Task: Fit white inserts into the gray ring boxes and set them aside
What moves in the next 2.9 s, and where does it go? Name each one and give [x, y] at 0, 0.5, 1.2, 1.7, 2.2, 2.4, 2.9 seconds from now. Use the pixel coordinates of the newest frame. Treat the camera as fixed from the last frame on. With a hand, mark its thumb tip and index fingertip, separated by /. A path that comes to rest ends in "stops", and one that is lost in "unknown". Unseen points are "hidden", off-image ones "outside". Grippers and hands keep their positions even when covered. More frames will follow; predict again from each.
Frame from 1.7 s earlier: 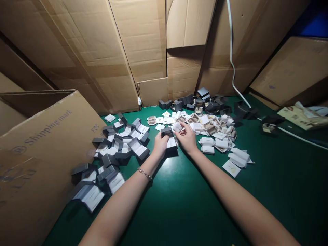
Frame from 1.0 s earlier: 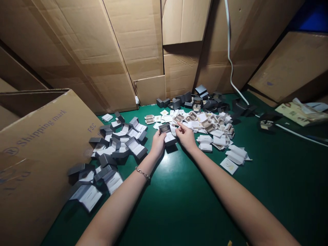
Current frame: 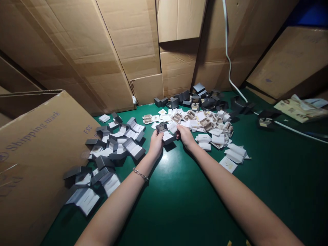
gray ring box: [165, 133] [166, 134] [166, 135] [167, 135] [169, 136] [169, 136] [173, 138]
white ring box insert: [173, 128] [172, 127] [167, 129] [168, 130] [167, 132] [167, 132] hidden
right hand: [174, 124]/[176, 132] [171, 128]/[172, 129] [169, 131]/[169, 134] [169, 132]/[172, 132] [168, 133]/[170, 133] [168, 132]/[171, 133] [170, 134]/[167, 133]

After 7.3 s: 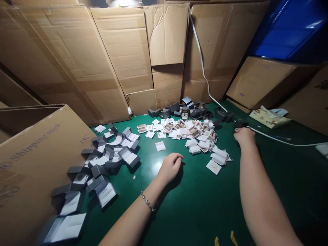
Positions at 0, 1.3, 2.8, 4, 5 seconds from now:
gray ring box: [241, 126] [152, 141] [165, 142] stops
white ring box insert: [160, 146] hidden [165, 142] [164, 145] [168, 147]
left hand: [179, 158]/[183, 159] [148, 142]/[146, 137] [163, 146]/[161, 137] [167, 150]/[164, 140] [167, 149]/[163, 138]
right hand: [234, 129]/[236, 131] [160, 149]/[158, 145] [169, 144]/[167, 146] [169, 150]/[166, 154] [172, 147]/[168, 148]

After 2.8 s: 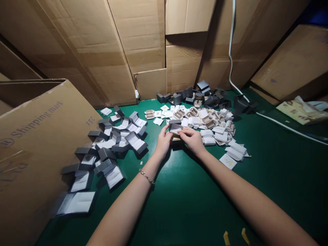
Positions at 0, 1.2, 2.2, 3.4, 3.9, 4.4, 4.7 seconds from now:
gray ring box: [175, 130] [175, 132] [176, 132] [177, 134] [176, 135] [178, 136] [180, 137]
white ring box insert: [176, 130] [174, 133] [178, 136] [178, 137] [176, 137] [179, 143] [180, 146]
left hand: [172, 134]/[170, 124] [177, 139]/[175, 128] [177, 138]/[173, 126] [177, 138]/[175, 127] [177, 139]/[173, 128] [176, 141]/[177, 129] [178, 140]/[178, 129]
right hand: [180, 133]/[177, 134] [180, 139]/[176, 143] [182, 136]/[177, 136] [183, 138]/[177, 137] [179, 137]/[177, 138] [182, 135]/[185, 139] [181, 135]/[183, 134]

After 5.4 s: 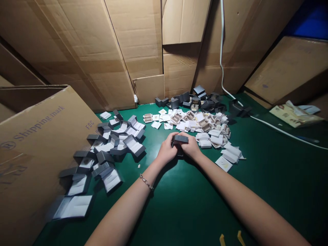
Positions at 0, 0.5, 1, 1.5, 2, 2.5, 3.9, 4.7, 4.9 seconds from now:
gray ring box: [180, 144] [173, 143] [165, 136] [166, 135] [165, 135] [164, 135] [166, 134] [170, 133] [170, 133]
white ring box insert: [176, 150] [175, 151] [168, 139] [169, 138] [167, 138] [166, 137] [170, 138] hidden hidden
white ring box insert: [205, 126] [205, 126] [206, 127] [205, 125] [205, 120] [190, 135] [179, 139] stops
left hand: [177, 146]/[179, 134] [173, 141]/[174, 135] [166, 134]/[165, 133] [165, 133]/[164, 130] [164, 132]/[162, 130] [161, 132]/[160, 130] [163, 133]/[160, 128] [169, 134]/[166, 125] [171, 136]/[167, 126]
right hand: [178, 142]/[176, 141] [179, 139]/[175, 130] [202, 127]/[210, 118] [203, 129]/[206, 118] [206, 125]/[207, 116] [188, 135]/[185, 134] [179, 143]/[175, 135] [178, 137]/[178, 133] [175, 139]/[175, 134]

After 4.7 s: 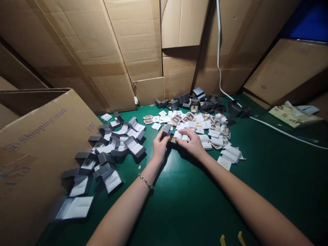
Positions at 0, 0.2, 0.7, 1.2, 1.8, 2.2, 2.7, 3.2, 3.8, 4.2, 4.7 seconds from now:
gray ring box: [170, 134] [170, 134] [172, 135] [173, 136] stops
left hand: [169, 135]/[166, 126] [171, 137]/[167, 127] [173, 138]/[172, 130] [175, 139]/[172, 129] [174, 139]/[169, 128] [173, 139]/[169, 128] [173, 134]/[170, 129] stops

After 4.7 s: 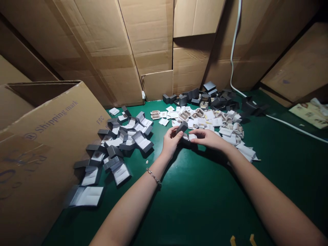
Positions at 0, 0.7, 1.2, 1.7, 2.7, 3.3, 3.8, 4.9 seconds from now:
gray ring box: [183, 133] [183, 132] [181, 131] [183, 133] [188, 144] stops
white ring box insert: [192, 137] [190, 136] [189, 136] [188, 126] [186, 134] [186, 135] stops
left hand: [183, 131]/[179, 127] [182, 131]/[178, 127] [181, 130]/[177, 125] [189, 141]/[180, 130] [189, 137]/[186, 132] [189, 138]/[188, 133] stops
right hand: [190, 140]/[188, 135] [187, 138]/[185, 132] [186, 139]/[184, 132] [187, 130]/[184, 125] [188, 134]/[183, 133] [186, 135]/[184, 134] stops

